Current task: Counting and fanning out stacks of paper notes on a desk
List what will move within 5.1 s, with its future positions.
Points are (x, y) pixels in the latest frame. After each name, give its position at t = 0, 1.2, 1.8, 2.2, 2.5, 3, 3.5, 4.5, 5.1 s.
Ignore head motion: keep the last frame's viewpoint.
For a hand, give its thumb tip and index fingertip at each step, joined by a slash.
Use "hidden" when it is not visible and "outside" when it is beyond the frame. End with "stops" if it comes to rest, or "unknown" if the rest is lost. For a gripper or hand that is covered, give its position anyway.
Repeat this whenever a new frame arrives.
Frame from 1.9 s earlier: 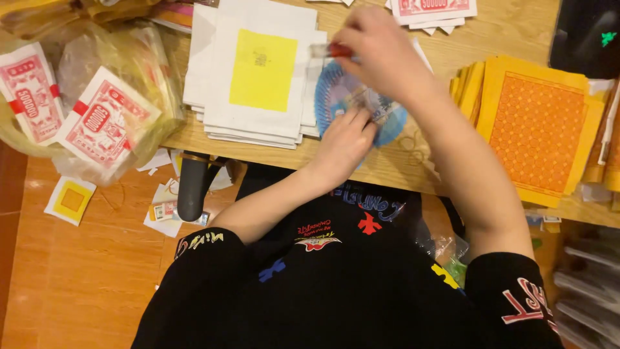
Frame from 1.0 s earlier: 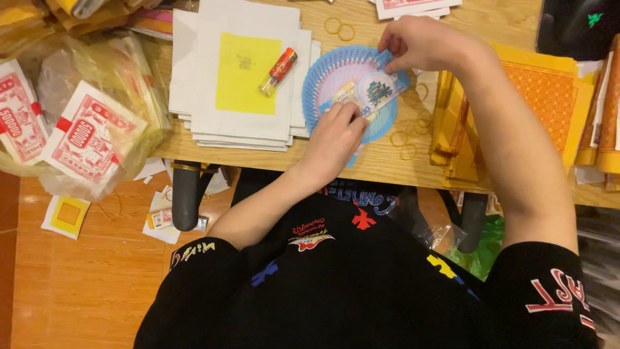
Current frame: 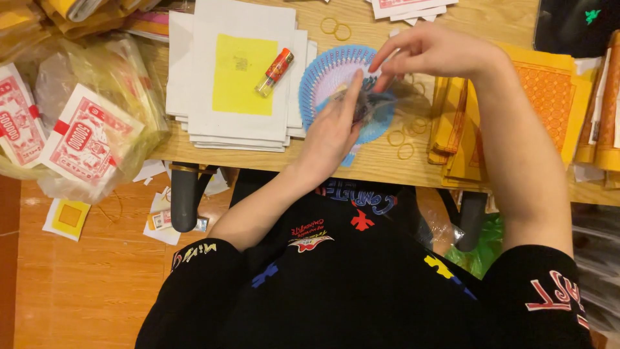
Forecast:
small bunch of blue paper notes: (368, 97) (388, 102) (376, 72) (378, 76) (383, 71) (409, 79) (392, 67) (492, 10) (493, 7)
left hand: (356, 127)/(357, 79) (400, 95)/(422, 89) (362, 55)/(376, 72) (356, 59)/(330, 102) (346, 57)/(324, 98) (382, 67)/(387, 29) (406, 81)/(428, 72) (414, 49)/(416, 31) unknown
right hand: (383, 66)/(372, 70) (416, 66)/(418, 51) (421, 38)/(426, 41) (408, 50)/(414, 36) (431, 39)/(433, 24) (441, 47)/(441, 39) (441, 43)/(436, 11) (453, 3)/outside unknown

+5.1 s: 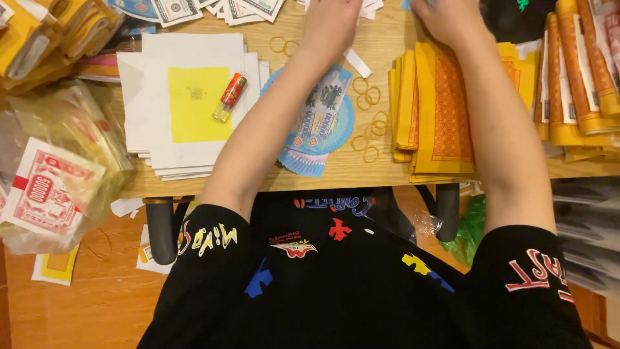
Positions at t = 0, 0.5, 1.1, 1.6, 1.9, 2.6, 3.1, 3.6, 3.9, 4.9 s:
small bunch of blue paper notes: hidden hidden hidden hidden (315, 96) (323, 92) (336, 101) stops

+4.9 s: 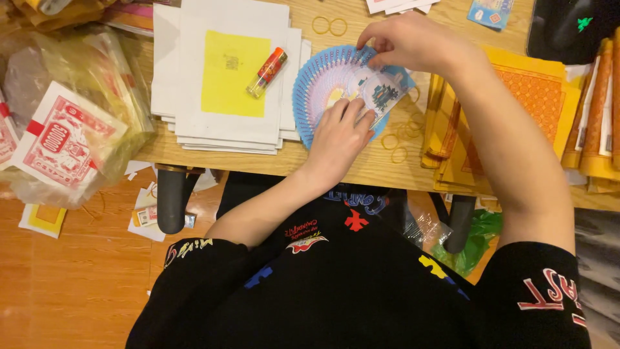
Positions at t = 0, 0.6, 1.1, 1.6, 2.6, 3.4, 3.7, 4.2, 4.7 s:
small bunch of blue paper notes: (380, 94) (382, 92) (392, 104) (393, 90) (414, 76) (471, 31) (491, 15) outside outside
left hand: (369, 134)/(368, 115) (370, 134)/(369, 113) (393, 111)/(397, 96) (394, 104)/(425, 74) (389, 111)/(408, 79) (361, 101)/(377, 78) (360, 116)/(369, 107) (353, 134)/(354, 122) (352, 131)/(352, 124)
right hand: (372, 64)/(362, 49) (383, 80)/(376, 48) (411, 78)/(400, 27) (430, 64)/(416, 8) (438, 57)/(430, 49) unknown

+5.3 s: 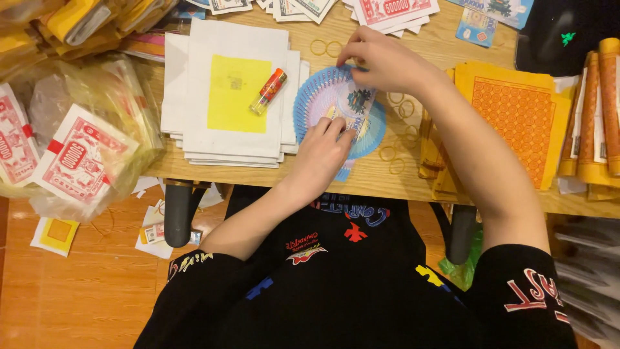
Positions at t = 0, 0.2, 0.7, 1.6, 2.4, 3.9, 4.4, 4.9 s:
small bunch of blue paper notes: (356, 103) (356, 103) (356, 103) (355, 101) (356, 99) hidden hidden (471, 20)
left hand: (348, 145)/(350, 133) (346, 146)/(350, 133) (347, 146)/(351, 132) (348, 147)/(349, 134) (357, 121)/(345, 87) (320, 77)/(332, 61) (330, 88)/(345, 73) (343, 129)/(345, 126)
right hand: (355, 72)/(339, 66) (356, 73)/(338, 65) (355, 79)/(344, 64) (353, 75)/(336, 65) (372, 84)/(353, 41) unknown

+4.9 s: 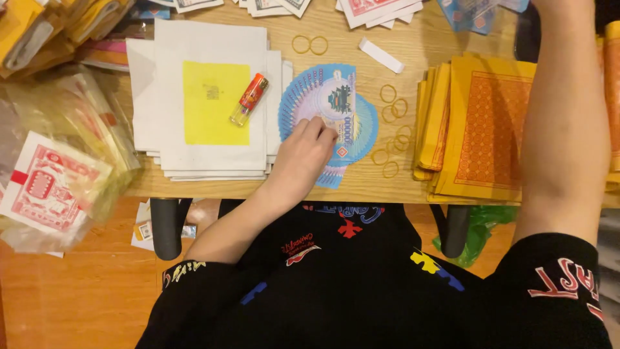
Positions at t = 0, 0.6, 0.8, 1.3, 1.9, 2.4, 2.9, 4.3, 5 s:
small bunch of blue paper notes: (334, 109) (347, 111) (348, 112) (348, 110) (347, 110) (361, 115) (346, 90) (481, 17) (485, 18)
left hand: (329, 139)/(331, 136) (339, 147)/(335, 142) (335, 149)/(332, 149) (339, 141)/(333, 145) (338, 145)/(333, 146) (374, 137)/(393, 125) (350, 111)/(370, 90) (336, 106)/(353, 93) (341, 145)/(338, 138)
right hand: (437, 16)/(432, 17) (334, 70)/(328, 60) (354, 47)/(343, 45) (341, 75)/(323, 64) (338, 67)/(340, 62) (371, 100)/(352, 59) (378, 75)/(368, 14) (498, 12)/(507, 18) (339, 81)/(325, 67)

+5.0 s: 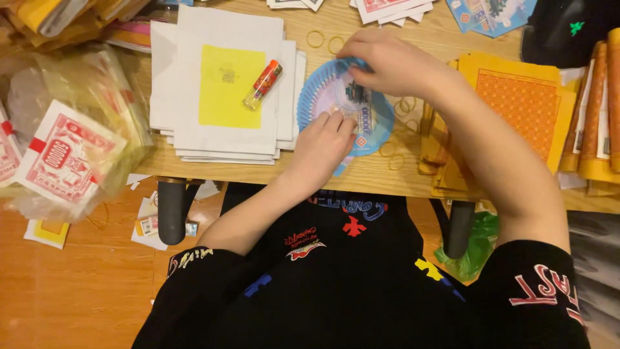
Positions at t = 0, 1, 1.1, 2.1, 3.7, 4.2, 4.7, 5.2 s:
small bunch of blue paper notes: (356, 102) (353, 97) (356, 98) (371, 106) (502, 8) stops
left hand: (351, 134)/(348, 127) (352, 135)/(349, 124) (353, 136)/(350, 125) (379, 117)/(392, 113) (356, 126)/(359, 119) (354, 142)/(352, 136) stops
right hand: (352, 71)/(339, 57) (330, 64)/(329, 62) (344, 69)/(342, 61) (418, 96)/(414, 46) unknown

